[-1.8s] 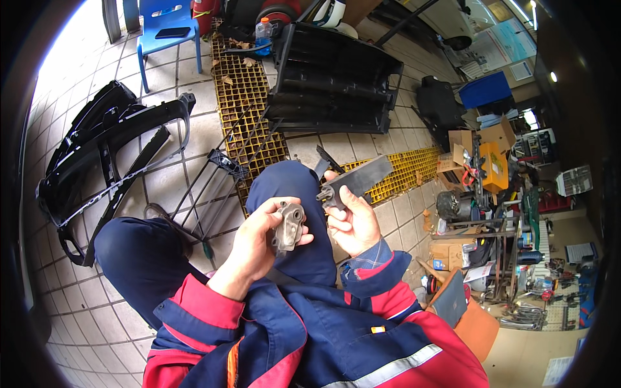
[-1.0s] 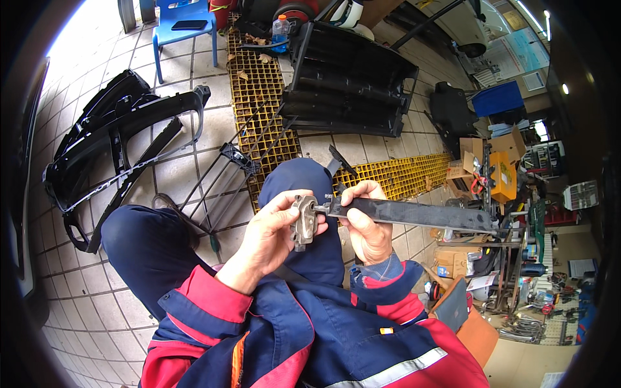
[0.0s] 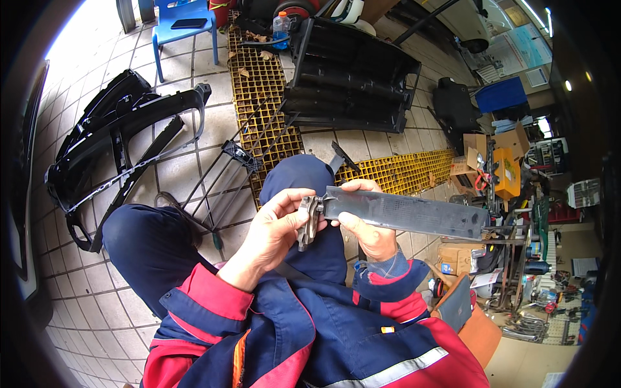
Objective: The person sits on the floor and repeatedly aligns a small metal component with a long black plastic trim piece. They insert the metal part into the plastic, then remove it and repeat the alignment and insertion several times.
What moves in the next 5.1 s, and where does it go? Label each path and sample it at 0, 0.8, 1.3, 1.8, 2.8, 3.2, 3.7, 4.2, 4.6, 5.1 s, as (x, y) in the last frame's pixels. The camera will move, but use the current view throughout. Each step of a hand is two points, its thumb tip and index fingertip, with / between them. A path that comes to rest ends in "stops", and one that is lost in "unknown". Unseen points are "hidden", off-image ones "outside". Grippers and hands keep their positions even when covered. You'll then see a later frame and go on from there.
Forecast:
small metal actuator component: (309, 221) (309, 220) (299, 214) (304, 218) (305, 218) (281, 205) (268, 205) (292, 201) (281, 203) (279, 203)
plain black plastic slat: (407, 212) (407, 213) (413, 207) (390, 199) (401, 210) (394, 207) (321, 234) hidden hidden hidden
black plastic slat with end bracket: (336, 164) (336, 164) (336, 164) (336, 164) (336, 164) (336, 164) (336, 164) (333, 164) (361, 140) (402, 169)
left hand: (307, 212)/(313, 194) (306, 212)/(312, 193) (296, 202)/(301, 186) (294, 201)/(310, 189) (302, 207)/(308, 192) (268, 194)/(279, 177) (251, 193)/(259, 184) (259, 190)/(287, 186) (261, 180)/(278, 187) (259, 196)/(280, 176)
right hand: (343, 217)/(345, 188) (343, 215)/(346, 185) (360, 206)/(365, 177) (364, 194)/(351, 180) (341, 210)/(346, 183) (361, 209)/(361, 202) (310, 259)/(315, 255) (316, 195)/(323, 198) (339, 167)/(341, 167) (387, 176)/(387, 152)

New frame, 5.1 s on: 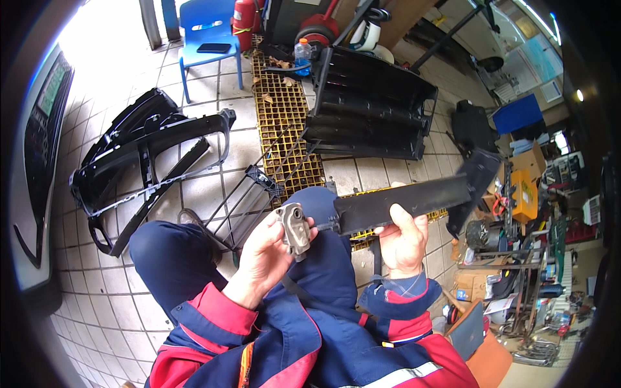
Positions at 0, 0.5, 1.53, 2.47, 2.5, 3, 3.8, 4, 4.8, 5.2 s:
small metal actuator component: (295, 230) (291, 231) (299, 234) (299, 235) (300, 235) (302, 236) (302, 234) (302, 232) (305, 231) (308, 234)
black plastic slat with end bracket: (406, 203) (397, 203) (395, 205) (385, 205) (385, 206) (394, 198) (407, 199) (407, 199) (389, 204) (392, 205)
left hand: (277, 223)/(297, 205) (283, 234)/(291, 206) (291, 230)/(297, 209) (278, 223)/(302, 205) (278, 224)/(303, 206) (282, 224)/(307, 207) (283, 218)/(308, 209) (283, 219)/(305, 206) (307, 237)/(301, 206) (309, 238)/(307, 212)
right hand: (394, 208)/(396, 186) (383, 204)/(382, 195) (375, 210)/(375, 200) (391, 204)/(388, 191) (390, 203)/(387, 190) (389, 200)/(389, 182) (393, 201)/(396, 183) (392, 202)/(395, 183) (377, 205)/(378, 192) (379, 205)/(379, 191)

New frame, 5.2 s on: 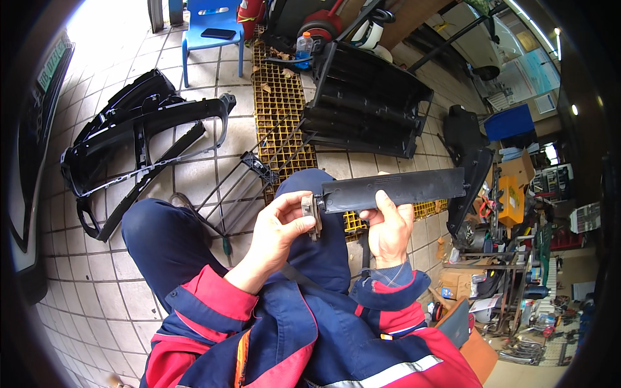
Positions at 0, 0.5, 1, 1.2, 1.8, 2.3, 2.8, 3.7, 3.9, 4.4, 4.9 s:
left hand: (313, 220)/(310, 195) (314, 220)/(309, 194) (315, 221)/(310, 195) (313, 220)/(312, 197) (312, 218)/(312, 198) (315, 219)/(312, 196) (316, 220)/(311, 195) (303, 211)/(311, 200) (304, 211)/(311, 199) (299, 204)/(310, 198) (299, 204)/(309, 198)
right hand: (382, 192)/(381, 179) (382, 190)/(380, 183) (380, 190)/(381, 183) (379, 191)/(380, 183) (378, 193)/(380, 171) (377, 192)/(378, 167) (375, 193)/(375, 171) (373, 202)/(380, 164) stops

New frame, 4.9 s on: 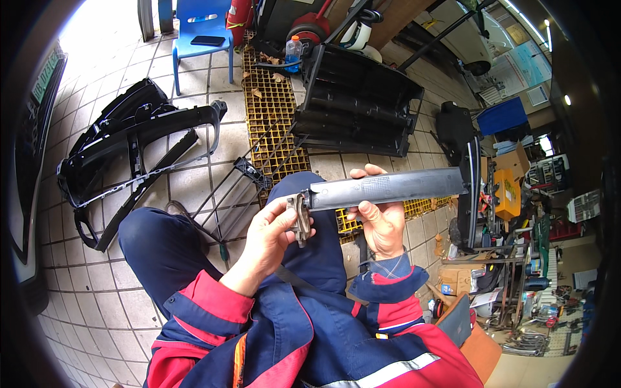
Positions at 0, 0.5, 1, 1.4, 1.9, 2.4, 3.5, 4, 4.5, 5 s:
left hand: (290, 207)/(301, 201) (290, 207)/(301, 201) (290, 208)/(300, 201) (288, 206)/(301, 199) (288, 207)/(301, 199) (288, 207)/(300, 200) (286, 206)/(300, 201) (285, 205)/(300, 202) (273, 200)/(301, 194) (273, 202)/(303, 195)
right hand: (361, 203)/(369, 166) (361, 202)/(367, 166) (360, 201)/(367, 164) (359, 202)/(367, 165) (358, 205)/(367, 166) (358, 205)/(367, 166) (356, 205)/(367, 168) (355, 203)/(367, 169) (378, 199)/(384, 164) (368, 202)/(375, 163)

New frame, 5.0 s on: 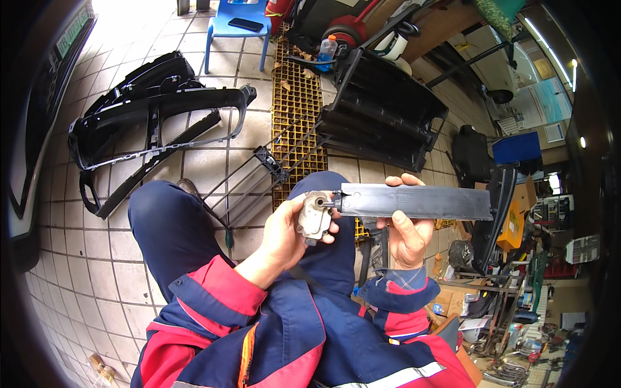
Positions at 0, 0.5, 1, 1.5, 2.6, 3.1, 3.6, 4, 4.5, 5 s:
left hand: (299, 196)/(330, 195) (315, 203)/(325, 187) (314, 202)/(322, 189) (320, 207)/(328, 191) (321, 208)/(327, 192) (321, 208)/(326, 190) (309, 198)/(313, 187) (321, 208)/(323, 194) (315, 203)/(331, 195) (322, 210)/(325, 192)
right hand: (397, 212)/(407, 175) (390, 212)/(407, 174) (398, 213)/(413, 177) (391, 211)/(415, 201) (388, 216)/(406, 191) (389, 215)/(404, 188) (409, 209)/(417, 182) (404, 212)/(414, 179) (401, 210)/(411, 182) (400, 208)/(409, 181)

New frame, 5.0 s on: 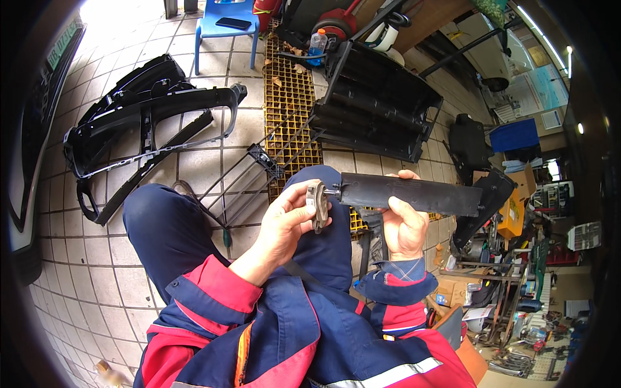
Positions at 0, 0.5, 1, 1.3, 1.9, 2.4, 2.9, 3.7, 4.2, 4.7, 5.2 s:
black plastic slat with end bracket: (415, 194) (410, 194) (410, 194) (409, 194) (410, 194) (408, 191) (414, 190) (404, 193) (398, 189) stops
left hand: (314, 205)/(318, 186) (306, 198)/(318, 186) (296, 194)/(319, 185) (297, 195)/(318, 183) (304, 195)/(314, 184) (313, 199)/(314, 189) (307, 199)/(318, 189) (318, 213)/(319, 185) stops
right hand: (394, 200)/(403, 171) (390, 197)/(397, 170) (391, 196)/(399, 170) (389, 196)/(396, 171) (392, 195)/(397, 170) (389, 194)/(396, 169) (394, 193)/(398, 168) (382, 195)/(385, 171) (385, 195)/(382, 185) (384, 194)/(382, 185) (386, 195)/(386, 180)

